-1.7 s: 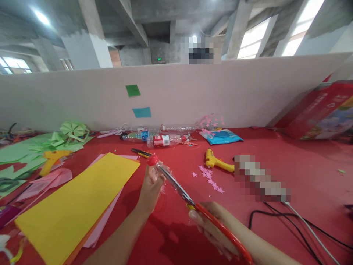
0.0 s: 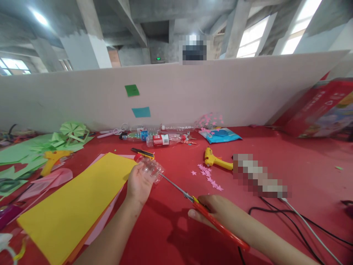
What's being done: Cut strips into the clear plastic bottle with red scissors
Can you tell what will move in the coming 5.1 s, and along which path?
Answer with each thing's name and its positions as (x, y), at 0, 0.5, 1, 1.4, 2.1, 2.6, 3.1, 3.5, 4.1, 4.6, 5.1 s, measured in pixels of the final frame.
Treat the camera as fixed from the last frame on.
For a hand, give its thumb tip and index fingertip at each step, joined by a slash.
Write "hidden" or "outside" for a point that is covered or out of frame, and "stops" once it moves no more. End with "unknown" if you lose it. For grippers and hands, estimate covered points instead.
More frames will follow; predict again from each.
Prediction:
clear plastic bottle top with red cap: (150, 167) (151, 167) (153, 168) (153, 169) (155, 169) (155, 170) (156, 170) (158, 170) (160, 171) stops
left hand: (144, 164)/(147, 160) (149, 163)/(148, 161) (151, 161)/(152, 161) (150, 161)/(151, 161) (153, 162)/(154, 162) (154, 162)/(153, 162) (155, 162)/(153, 162) (156, 163)/(154, 162) (158, 166)/(153, 162) unknown
right hand: (185, 214)/(209, 218) (185, 213)/(208, 218) (186, 210)/(205, 222) (185, 211)/(206, 223) (184, 214)/(205, 225) (184, 213)/(205, 222) (184, 214)/(203, 223) (181, 214)/(203, 221) (180, 214)/(202, 224) stops

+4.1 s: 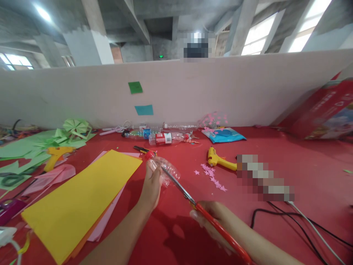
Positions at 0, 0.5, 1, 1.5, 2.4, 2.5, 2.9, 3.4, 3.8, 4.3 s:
clear plastic bottle top with red cap: (163, 169) (164, 170) (164, 170) (166, 170) (166, 171) (164, 170) (167, 171) (168, 171) (164, 169) (153, 165)
red-handled scissors: (197, 205) (198, 204) (198, 204) (198, 204) (198, 204) (197, 204) (198, 204) (198, 203) (199, 203) (201, 199)
right hand: (183, 213)/(205, 224) (186, 207)/(205, 225) (185, 208)/(203, 223) (185, 208)/(203, 224) (187, 206)/(201, 226) (187, 206)/(202, 226) (187, 204)/(203, 224) (185, 208)/(203, 223) (188, 206)/(201, 226) (190, 207)/(212, 214)

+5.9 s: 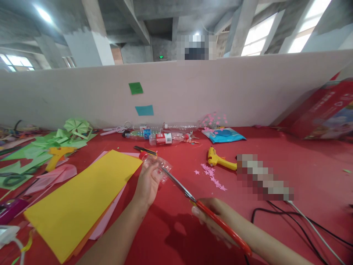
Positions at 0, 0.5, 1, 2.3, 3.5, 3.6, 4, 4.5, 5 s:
clear plastic bottle top with red cap: (157, 166) (160, 167) (163, 169) (168, 171) (151, 164) (152, 165) (155, 166) stops
left hand: (160, 163)/(154, 159) (162, 164)/(156, 159) (166, 166)/(160, 160) (175, 175)/(168, 161) (147, 160)/(147, 157) (149, 161)/(149, 157) (154, 163)/(152, 158) (153, 162)/(155, 157) (158, 163)/(155, 158)
right hand: (187, 209)/(205, 222) (186, 212)/(205, 222) (185, 209)/(205, 221) (185, 206)/(207, 221) (189, 212)/(212, 217) (188, 213)/(212, 218) (189, 209)/(207, 220) stops

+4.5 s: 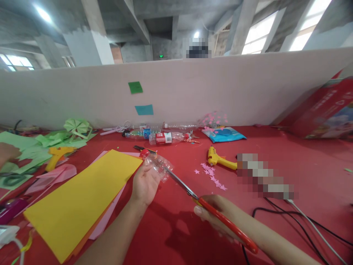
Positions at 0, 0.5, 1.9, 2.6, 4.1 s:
clear plastic bottle top with red cap: (157, 165) (158, 165) (157, 166) (159, 166) (165, 169)
left hand: (153, 162)/(154, 157) (157, 162)/(155, 158) (159, 161)/(155, 158) (161, 161)/(156, 158) (169, 168)/(164, 161)

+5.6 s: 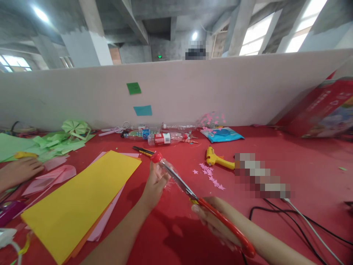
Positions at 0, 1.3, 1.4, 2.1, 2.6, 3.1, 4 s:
clear plastic bottle top with red cap: (164, 171) (158, 171) (158, 172) (161, 174) (167, 163) (171, 157) hidden
red-handled scissors: (199, 201) (193, 196) (192, 197) (194, 196) (213, 176) (214, 186) (213, 187)
left hand: (171, 171)/(165, 161) (158, 167)/(155, 163) (157, 167)/(155, 163) (162, 170)/(160, 164) (170, 157)/(165, 154) (173, 151)/(170, 152) unknown
right hand: (185, 206)/(205, 220) (187, 202)/(202, 204) (187, 203)/(201, 206) (183, 202)/(203, 206) (199, 180)/(213, 191) (205, 190)/(218, 202) (205, 191)/(218, 204)

